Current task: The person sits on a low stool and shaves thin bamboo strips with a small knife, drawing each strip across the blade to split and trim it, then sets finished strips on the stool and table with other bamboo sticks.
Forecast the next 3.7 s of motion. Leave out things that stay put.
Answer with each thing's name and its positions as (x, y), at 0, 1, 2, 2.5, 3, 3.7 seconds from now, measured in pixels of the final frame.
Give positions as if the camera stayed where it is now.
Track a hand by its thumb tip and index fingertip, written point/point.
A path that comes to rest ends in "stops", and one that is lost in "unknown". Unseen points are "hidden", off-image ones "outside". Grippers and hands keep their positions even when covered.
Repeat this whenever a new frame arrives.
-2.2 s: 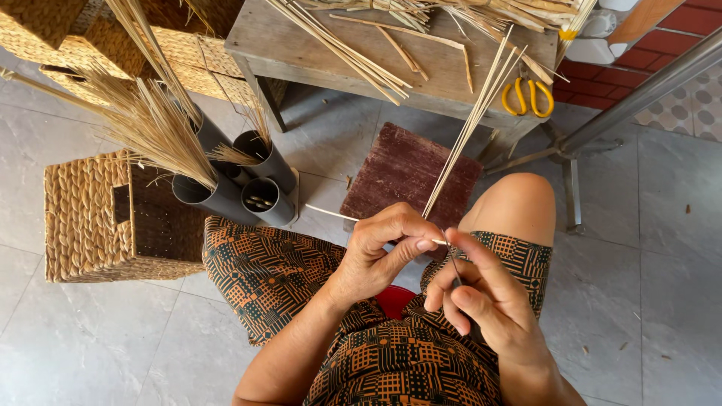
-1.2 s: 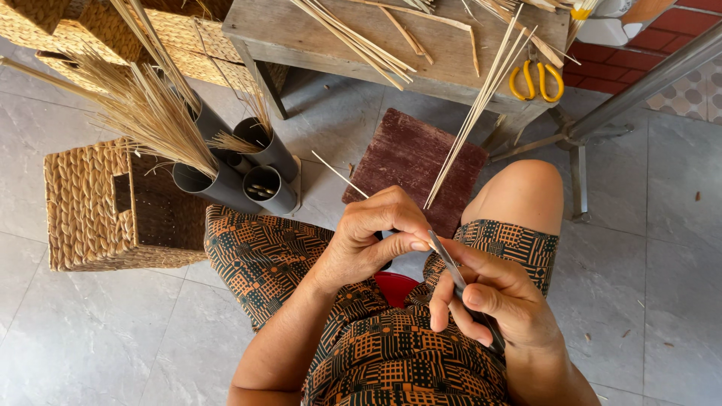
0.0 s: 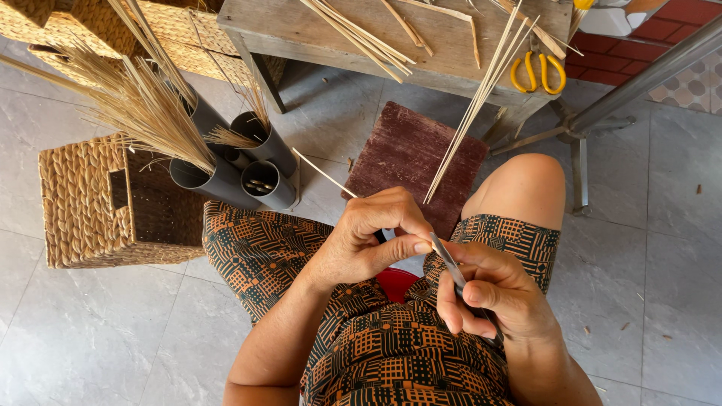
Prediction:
small knife with black handle: (460, 282) (457, 274) (460, 267) (456, 264) (457, 255) (468, 253)
bamboo strip: (353, 195) (346, 191) (344, 196) (350, 199) (350, 202) (435, 228)
left hand: (431, 251)/(430, 242) (428, 246)/(425, 237) (430, 239)/(426, 228) (439, 245)/(433, 233) (438, 235)/(439, 227) (428, 228)/(425, 226)
right hand: (477, 285)/(440, 244) (472, 276)/(443, 246) (470, 265)/(443, 231) (466, 262)/(445, 233) (469, 252)/(447, 225) (483, 254)/(455, 219)

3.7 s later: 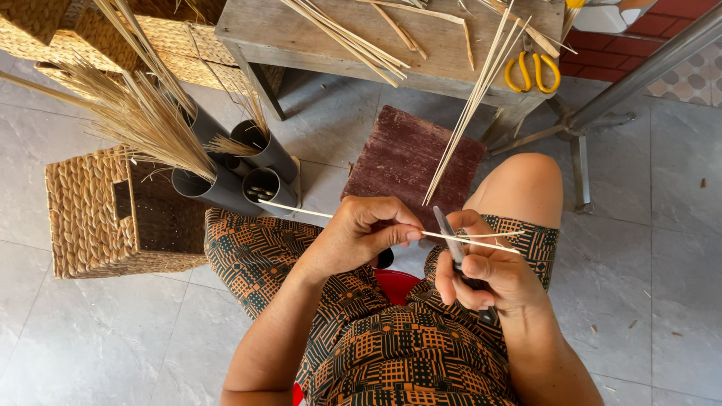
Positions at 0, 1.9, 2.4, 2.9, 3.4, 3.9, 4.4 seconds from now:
small knife with black handle: (459, 257) hidden (527, 295) (492, 310) (476, 294) (492, 258) (460, 257)
bamboo strip: (426, 233) (431, 335) (443, 316) (440, 285) (452, 282) (441, 262) (461, 254)
thin split bamboo strip: hidden hidden (582, 300) (588, 277) (595, 266) (575, 209) (591, 239)
left hand: (419, 234)/(416, 231) (424, 339)/(425, 319) (431, 317)/(429, 304) (431, 286)/(424, 275) (408, 267)/(405, 263) (418, 250)/(416, 246) (408, 239)/(405, 235)

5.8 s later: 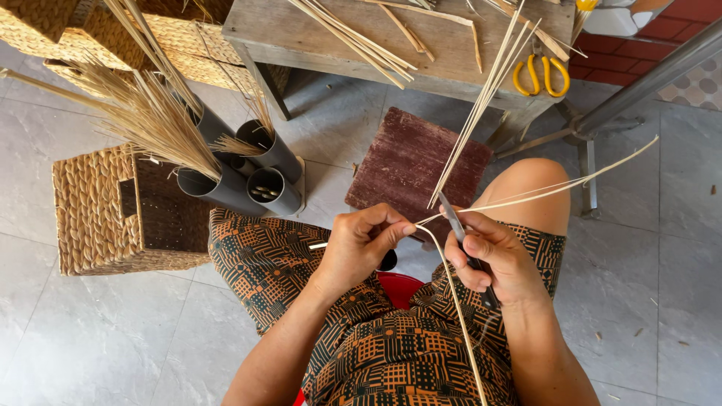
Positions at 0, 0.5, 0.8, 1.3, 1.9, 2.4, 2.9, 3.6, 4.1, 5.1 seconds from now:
small knife with black handle: (464, 242) (450, 242) (457, 241) (456, 233) (458, 230) (451, 231) (454, 227) (446, 226) (452, 217) (445, 220)
bamboo strip: (449, 277) (471, 275) (467, 285) (477, 285) (459, 289) (479, 288) (461, 288) (477, 288) (458, 289) (457, 289)
thin split bamboo strip: (553, 192) (587, 172) (584, 183) (585, 166) (568, 163) (561, 150) (542, 148) (544, 139) (505, 146) (486, 150)
left hand: (410, 228)/(406, 230) (410, 225)/(406, 223) (406, 221)/(401, 225) (422, 210)/(416, 213) (410, 208)/(404, 210) (423, 205)/(420, 205) (407, 206)/(403, 211) (408, 204)/(406, 204) (413, 194)/(407, 199) (412, 197)/(410, 197)
right hand: (474, 239)/(449, 211) (459, 247)/(436, 217) (467, 242)/(444, 213) (462, 233)/(440, 203) (463, 221)/(444, 197) (452, 223)/(433, 198) (454, 215)/(436, 193) (446, 220)/(428, 199) (452, 205)/(437, 180) (442, 206)/(427, 188)

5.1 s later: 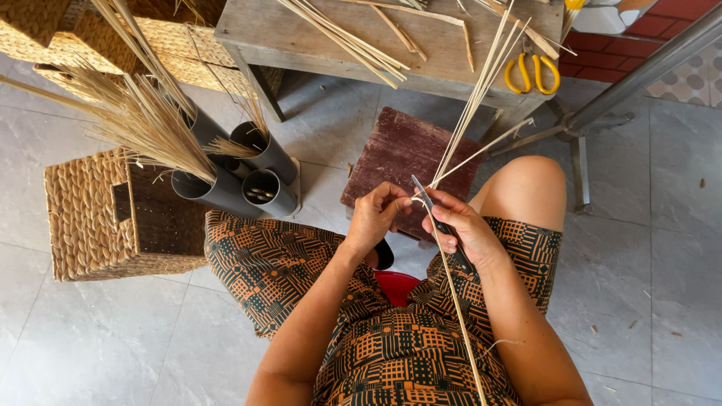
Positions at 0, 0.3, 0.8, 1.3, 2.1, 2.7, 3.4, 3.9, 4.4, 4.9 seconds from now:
small knife with black handle: (440, 222) (434, 231) (421, 184) (435, 181) (460, 176) (397, 244) (540, 287) (653, 322) (407, 233) (454, 133)
bamboo strip: (453, 291) (455, 290) (336, 285) (344, 266) (345, 289) (343, 203) (318, 179) (308, 182) (349, 179) (338, 194)
thin split bamboo strip: (479, 152) (485, 146) (431, 79) (321, 238) (336, 285) (338, 242) (335, 201) (319, 198) (357, 190) (437, 88)
left hand: (407, 200)/(405, 201) (403, 201)/(400, 199) (373, 181)/(398, 201) (376, 186)/(394, 198) (374, 208)/(387, 209) (341, 127)/(352, 128) (285, 107)/(299, 101) (264, 117)/(277, 112) (317, 115)/(330, 112) (316, 142)/(321, 132)
right hand: (437, 208)/(422, 191) (427, 217)/(411, 199) (425, 197)/(416, 170) (420, 192)/(406, 168) (453, 162)/(450, 135) (383, 260)/(378, 252) (467, 245)/(457, 251) (665, 247)/(683, 239) (394, 240)/(393, 235) (432, 133)/(427, 133)

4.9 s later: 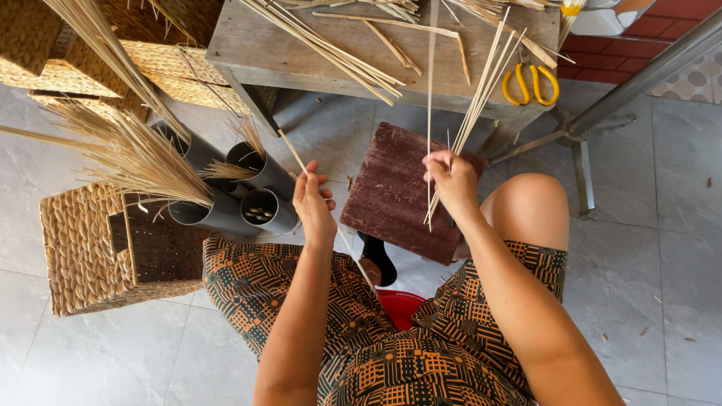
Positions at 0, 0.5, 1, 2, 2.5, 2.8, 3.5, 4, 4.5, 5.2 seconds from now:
small knife with black handle: (449, 158) (437, 172) (409, 249) (394, 272) (438, 297) (423, 313) (426, 345) stops
bamboo strip: (334, 222) (345, 213) (368, 201) (368, 256) (385, 262) (361, 272) (333, 252) (334, 248) (338, 243) (331, 252)
thin split bamboo strip: (430, 113) (428, 129) stops
left hand: (309, 171)/(314, 160) (341, 193)/(340, 171) (372, 205)/(369, 182) (366, 231)/(365, 218) (384, 272)/(385, 257) (392, 287)/(393, 280) (382, 305)/(381, 293) (380, 306)/(379, 296) (379, 306)/(378, 296) (382, 311)/(380, 301)
right hand: (427, 158)/(422, 158) (421, 157)/(421, 153) (386, 241)/(377, 241) (377, 270)/(376, 271) (435, 276)/(415, 240) (431, 321)/(412, 268) (433, 332)/(394, 294) (431, 328)/(395, 296) (429, 330)/(393, 298) (428, 332)/(395, 304)

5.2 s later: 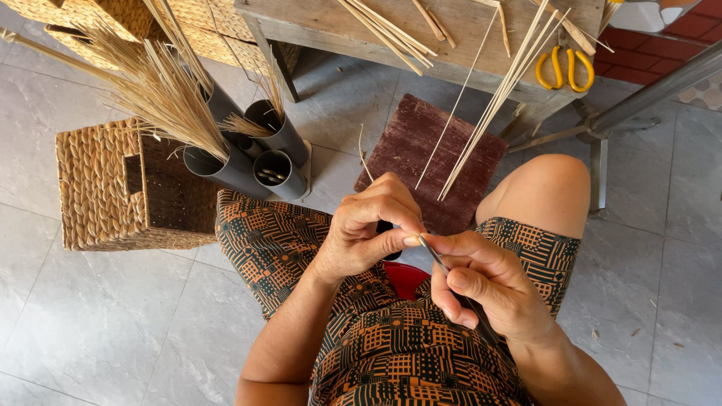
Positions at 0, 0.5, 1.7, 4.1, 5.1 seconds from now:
small knife with black handle: (457, 286) (457, 286) (452, 268) hidden (668, 317)
bamboo strip: (373, 183) (367, 189) (364, 195) (345, 268) (441, 255)
left hand: (420, 245)/(417, 236) (420, 245)/(415, 236) (420, 232)/(416, 227) (398, 356)/(406, 351) (434, 256)/(424, 244)
right hand: (462, 271)/(431, 242) (461, 268)/(432, 243) (453, 245)/(435, 233) (579, 336)/(547, 322) (659, 325)/(633, 219)

